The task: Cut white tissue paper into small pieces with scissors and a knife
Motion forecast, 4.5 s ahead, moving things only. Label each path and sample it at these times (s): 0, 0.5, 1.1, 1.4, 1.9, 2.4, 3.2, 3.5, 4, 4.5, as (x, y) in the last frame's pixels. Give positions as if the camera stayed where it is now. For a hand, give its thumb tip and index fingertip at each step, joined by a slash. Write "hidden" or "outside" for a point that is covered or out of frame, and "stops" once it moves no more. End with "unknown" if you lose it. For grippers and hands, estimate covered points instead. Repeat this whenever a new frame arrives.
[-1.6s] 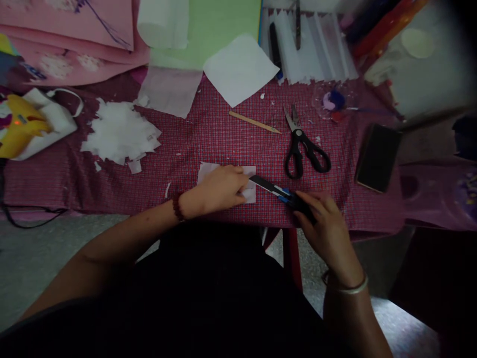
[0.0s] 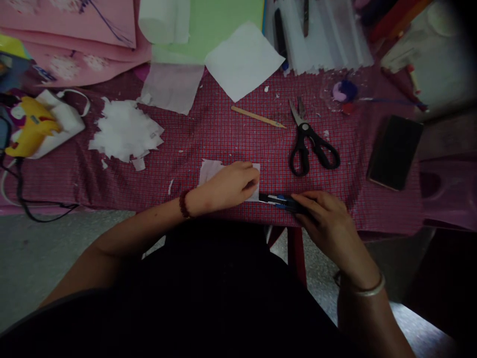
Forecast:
blue and black utility knife: (288, 203) (286, 203) (286, 214) (287, 213) (278, 208) (280, 217) (272, 209) (266, 207) (269, 210) (257, 203)
left hand: (255, 183)/(253, 188) (261, 198)/(271, 176) (258, 185)/(272, 166) (259, 187)/(271, 166) (258, 186)/(271, 166) (259, 182)/(270, 164) (242, 190)/(254, 169) stops
right hand: (298, 211)/(289, 196) (297, 212)/(289, 196) (299, 226)/(291, 208) (297, 224)/(290, 205) (288, 218)/(280, 202) (292, 229)/(285, 211) (283, 220)/(274, 203) (277, 218)/(268, 202) (281, 221)/(272, 203) (269, 210)/(259, 196)

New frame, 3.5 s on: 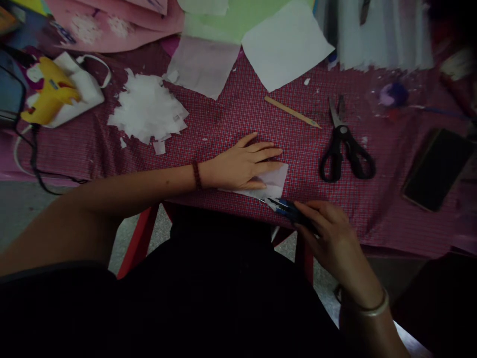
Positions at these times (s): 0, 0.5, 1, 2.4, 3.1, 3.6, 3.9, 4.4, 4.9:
blue and black utility knife: (289, 210) (293, 213) (281, 204) (290, 209) (285, 192) (277, 197) (276, 199) (275, 201) (275, 203)
left hand: (264, 188)/(282, 168) (267, 186)/(283, 168) (269, 187)/(282, 169) (240, 186)/(239, 188) (237, 187)/(246, 196) (238, 187)/(250, 192) (237, 181)/(251, 182) (249, 209)/(261, 184) (250, 181)/(262, 163)
right hand: (298, 222)/(292, 205) (302, 226)/(296, 206) (291, 213)/(283, 197) (300, 220)/(294, 202) (294, 203)/(289, 186) (286, 206)/(276, 191) (285, 207)/(278, 194) (284, 209)/(276, 196) (285, 210)/(277, 198)

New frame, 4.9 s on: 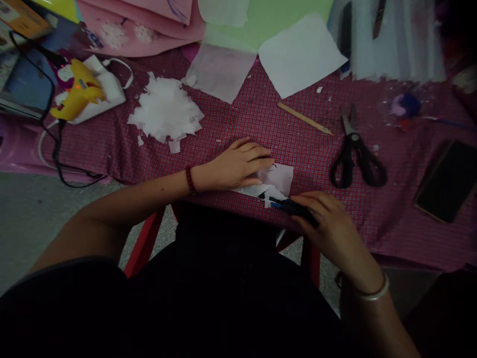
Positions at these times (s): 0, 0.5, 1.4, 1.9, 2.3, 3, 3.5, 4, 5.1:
white tissue paper sheet with ragged edge: (264, 179) (264, 179) (264, 178) (266, 179) (265, 179) (262, 177) (258, 174) (253, 157) (208, 155)
blue and black utility knife: (285, 206) (282, 206) (286, 209) (286, 212) (283, 218) (285, 213) (276, 202) (297, 209) (288, 199)
black-handled scissors: (355, 145) (355, 145) (355, 145) (355, 145) (355, 145) (355, 145) (355, 145) (355, 145) (382, 157)
left hand: (260, 182)/(273, 166) (259, 190)/(274, 170) (259, 189)/(254, 190) (258, 187)/(262, 187) (259, 187)/(258, 187) (251, 183)/(248, 179) (233, 182)/(231, 186) (238, 138)/(236, 143) (214, 174)/(216, 146)
right hand: (295, 213)/(287, 201) (291, 217)/(285, 202) (294, 220)/(289, 206) (294, 223)/(287, 208) (294, 232)/(290, 217) (294, 225)/(290, 210) (288, 214)/(283, 200) (307, 221)/(307, 206) (349, 183)/(357, 172)

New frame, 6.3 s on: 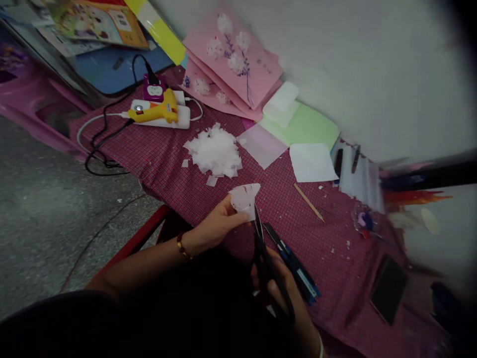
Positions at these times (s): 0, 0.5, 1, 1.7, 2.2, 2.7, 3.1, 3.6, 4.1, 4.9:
white tissue paper sheet with ragged edge: (244, 199) (246, 197) (230, 195) (222, 194) stops
black-handled scissors: (262, 255) (263, 252) (276, 269) (239, 242) (229, 232) (231, 235) (242, 227) (236, 222) (228, 234) (220, 193)
narrow strip of white tissue paper: hidden hidden (211, 191) (201, 187) (199, 190) (196, 187) (186, 190) (181, 173) (175, 176) (183, 160)
left hand: (253, 217)/(253, 194) (254, 216)/(254, 188) (214, 196)/(219, 188) (206, 195)/(206, 168) (205, 199)/(203, 170) (203, 201)/(200, 167) (182, 196)/(205, 173) (177, 173)/(203, 150) (168, 175)/(205, 152) (173, 161)/(215, 143)
right hand: (270, 278)/(259, 247) (270, 277)/(253, 254) (289, 289)/(268, 269) (246, 249)/(232, 261) (236, 240)/(223, 249) (240, 248)/(223, 252) (256, 243)/(235, 237) (248, 233)/(231, 234) (245, 252)/(217, 245) (239, 201)/(208, 204)

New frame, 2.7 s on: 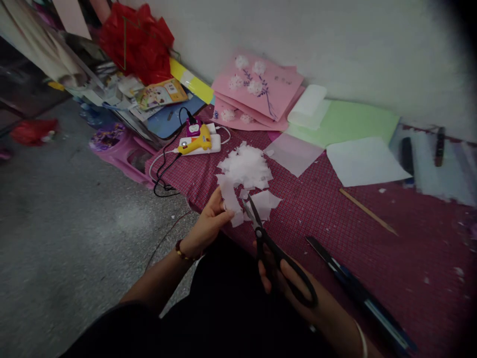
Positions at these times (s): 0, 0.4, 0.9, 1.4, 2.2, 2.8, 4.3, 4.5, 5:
black-handled scissors: (268, 246) (278, 237) (270, 230) (264, 243) (253, 200) (259, 184) (252, 186) (246, 193) (241, 186)
narrow strip of white tissue paper: (230, 200) (222, 203) (217, 189) (213, 192) (218, 178) (227, 172) (226, 163) (224, 156) (223, 160)
left hand: (237, 213)/(232, 182) (219, 208)/(237, 187) (214, 189)/(233, 167) (207, 192)/(235, 168) (210, 180)/(243, 159) (230, 172)/(233, 167) (224, 164)/(221, 162) (223, 156)/(219, 153) (225, 161)/(220, 161)
right hand: (278, 260)/(261, 264) (294, 255)/(272, 248) (284, 243)/(267, 245) (283, 264)/(254, 256) (270, 211)/(241, 214) (262, 189)/(256, 202) (262, 195)/(254, 203) (255, 201)/(250, 206) (247, 194)/(246, 200)

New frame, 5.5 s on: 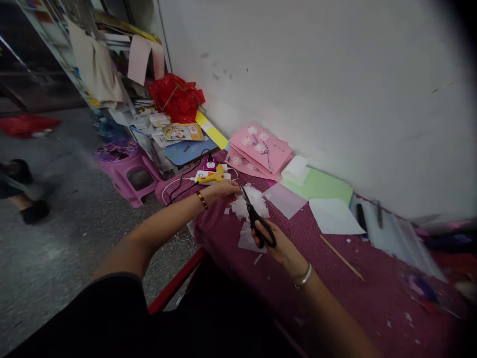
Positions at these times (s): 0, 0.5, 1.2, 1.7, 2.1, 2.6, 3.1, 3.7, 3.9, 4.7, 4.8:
white tissue paper sheet with ragged edge: (251, 239) (251, 239) (251, 239) (257, 238) (255, 235) (254, 234) (262, 214) (272, 236) (272, 238) (280, 258) (281, 254)
black-handled scissors: (254, 216) (259, 213) (294, 240) (349, 302) (358, 311) (357, 312) (362, 316) stops
left hand: (241, 194)/(239, 194) (239, 195)/(243, 189) (236, 196)/(245, 185) (250, 253)/(251, 255) (245, 241)/(245, 245) (245, 249)/(244, 253) (265, 220)/(264, 216) (269, 221)/(275, 220) (261, 208)/(274, 218) (264, 235)/(279, 243) (269, 230)/(283, 233)
right hand: (254, 221)/(253, 226) (269, 215)/(255, 220) (310, 249)/(287, 245) (346, 320)/(348, 302) (363, 336)/(367, 318) (365, 339)/(365, 322) (335, 310)/(334, 292) (297, 262)/(286, 249) (288, 255)/(284, 246) (285, 260)/(282, 256) (296, 273)/(294, 269)

